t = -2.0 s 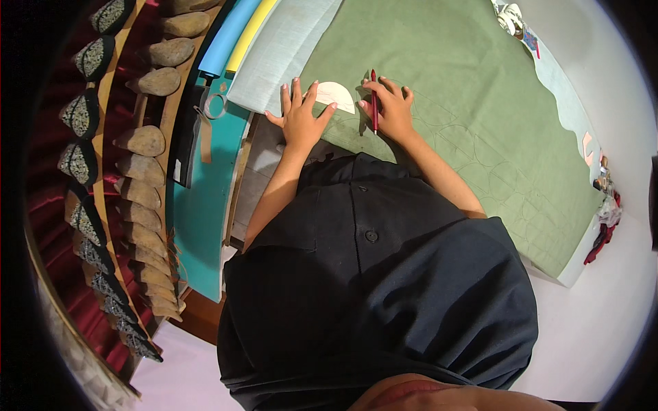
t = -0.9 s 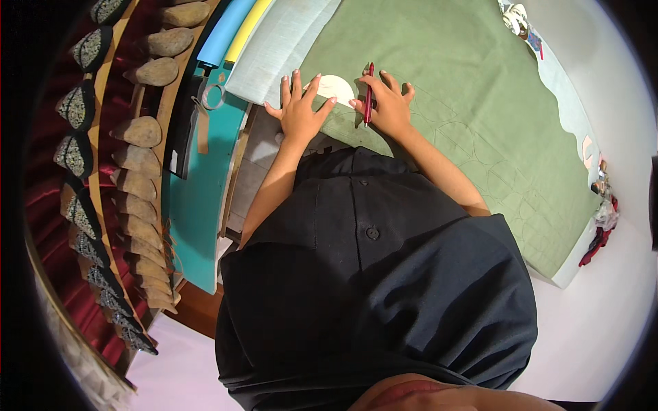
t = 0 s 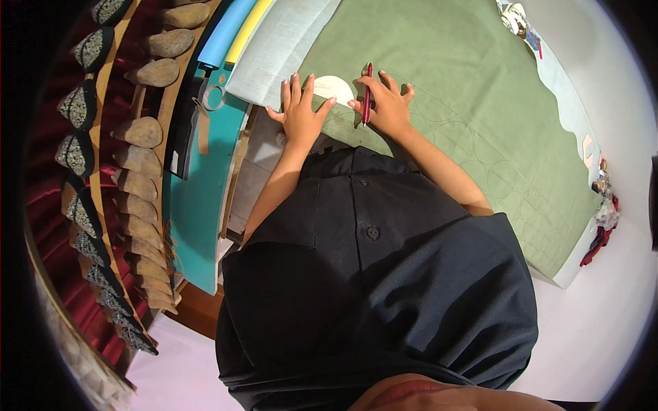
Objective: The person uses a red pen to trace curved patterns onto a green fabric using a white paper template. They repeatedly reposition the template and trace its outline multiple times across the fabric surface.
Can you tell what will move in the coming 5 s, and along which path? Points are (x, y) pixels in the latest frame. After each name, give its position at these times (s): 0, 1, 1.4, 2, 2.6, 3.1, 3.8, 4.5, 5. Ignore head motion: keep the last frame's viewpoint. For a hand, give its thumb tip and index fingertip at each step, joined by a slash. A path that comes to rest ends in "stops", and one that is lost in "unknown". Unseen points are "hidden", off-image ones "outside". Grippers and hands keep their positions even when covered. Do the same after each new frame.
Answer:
red pen: (367, 96) (367, 96) (365, 97) (321, 58) (319, 64) (352, 42) (320, 63) (359, 56) (378, 87)
left hand: (333, 100)/(315, 78) (340, 117)/(338, 96) (342, 120)/(341, 98) (345, 119)/(338, 103) (345, 119)/(339, 103) (341, 117)/(340, 98) (341, 115)/(337, 104) (330, 112)/(339, 98) (329, 98)/(334, 98)
right hand: (349, 105)/(361, 81) (352, 103)/(362, 81) (350, 97)/(353, 80) (308, 73)/(316, 68) (306, 77)/(314, 69) (330, 59)/(334, 58) (306, 76)/(312, 72) (341, 66)/(345, 66) (359, 87)/(362, 89)

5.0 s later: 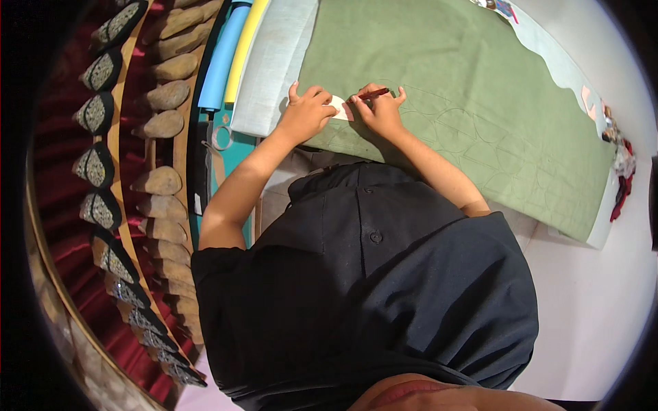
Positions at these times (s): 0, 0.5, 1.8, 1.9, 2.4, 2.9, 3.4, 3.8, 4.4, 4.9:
red pen: (371, 95) (380, 120) (384, 133) (384, 133) (332, 132) (328, 135) (333, 129) (384, 131) (387, 132) (403, 119)
left hand: (329, 116)/(333, 115) (332, 111)/(340, 84) (334, 112)/(359, 53) (334, 112)/(359, 52) (332, 101)/(368, 54) unknown
right hand: (354, 100)/(358, 101) (363, 117)/(367, 117) (367, 125)/(368, 125) (368, 125)/(369, 125) (320, 128)/(319, 122) (321, 132)/(314, 124) (320, 126)/(319, 120) (366, 126)/(366, 122) (369, 127)/(368, 126) (389, 109)/(390, 103)

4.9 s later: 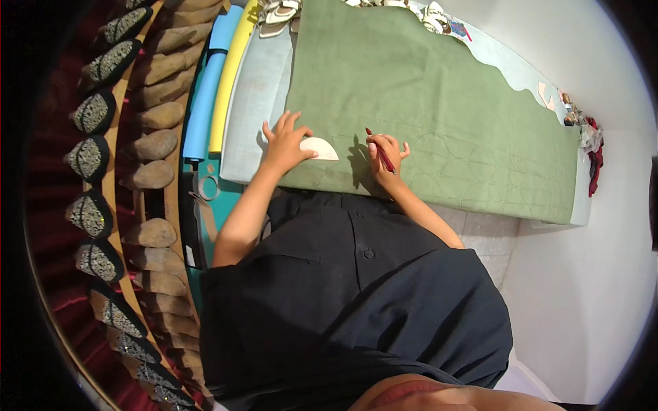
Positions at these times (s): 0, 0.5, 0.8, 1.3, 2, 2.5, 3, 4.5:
red pen: (380, 152) (375, 136) (371, 137) (365, 134) (349, 131) (345, 129) (344, 129) (318, 163)
half-moon paper template: (319, 149) (314, 150) (322, 121) (322, 129) stops
left hand: (312, 156)/(308, 135) (309, 152)/(300, 144) (313, 129)/(307, 128) (313, 139)/(310, 118) (312, 132)/(304, 115) (312, 132)/(302, 115) (311, 135)/(303, 122) (306, 119)/(336, 69)
right hand: (368, 144)/(367, 139) (365, 131)/(364, 123) (363, 133)/(361, 125) (357, 130)/(354, 121) (342, 131)/(340, 121) (337, 128)/(339, 120) (336, 130)/(339, 119) (308, 156)/(303, 147)

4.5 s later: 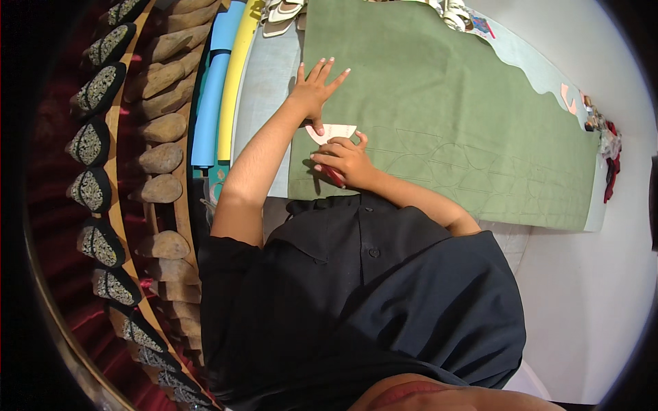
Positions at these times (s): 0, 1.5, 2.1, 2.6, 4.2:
red pen: (331, 174) (318, 150) (340, 159) (363, 153) (383, 131)
left hand: (318, 124)/(349, 70) (319, 119)/(355, 79) (315, 132)/(360, 85) (315, 134)/(361, 87) (319, 134)/(314, 127)
right hand: (320, 166)/(315, 157) (312, 142)/(310, 137) (327, 155)/(325, 150) (345, 152)/(343, 151) (364, 129)/(364, 128)

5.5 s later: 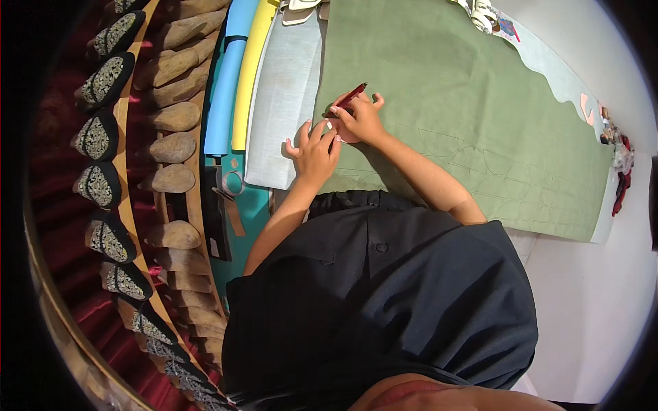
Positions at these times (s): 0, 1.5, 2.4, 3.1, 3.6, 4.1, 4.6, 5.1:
red pen: (347, 100) (438, 124) (485, 186) (550, 182) (552, 222) (574, 266) (583, 241) (593, 214)
half-moon paper template: (344, 132) (348, 127) (463, 171) (533, 172) (534, 222) (568, 258) (578, 232) (594, 211)
left hand: (336, 140)/(334, 133) (345, 142)/(337, 127) (455, 162)/(450, 160) (525, 175)/(521, 168) (528, 224)/(524, 219) (560, 258)/(560, 253) (573, 231)/(574, 227) (591, 209)/(593, 205)
right hand: (334, 110)/(337, 109) (424, 117)/(422, 112) (474, 178)/(480, 171) (545, 176)/(549, 171) (546, 220)/(550, 216) (573, 262)/(576, 261) (582, 236)/(586, 233) (592, 212)/(596, 207)

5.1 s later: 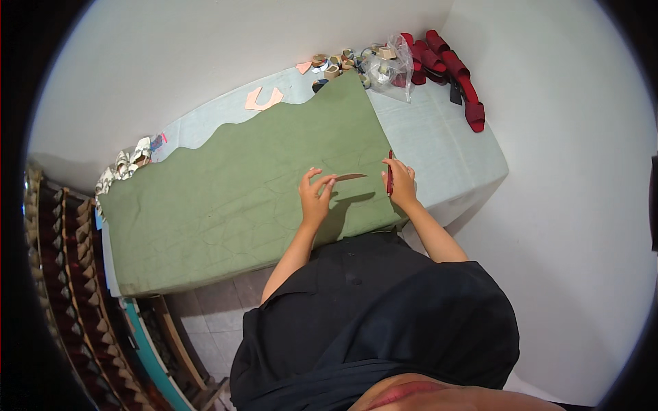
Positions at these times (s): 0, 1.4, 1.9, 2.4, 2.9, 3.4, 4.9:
half-moon paper template: (350, 177) (367, 143) stops
left hand: (333, 182)/(333, 175) (362, 147)/(358, 137) (362, 149)/(356, 135) (364, 149)/(358, 136) (363, 149)/(358, 135) (363, 147)/(359, 135) (364, 150)/(351, 136)

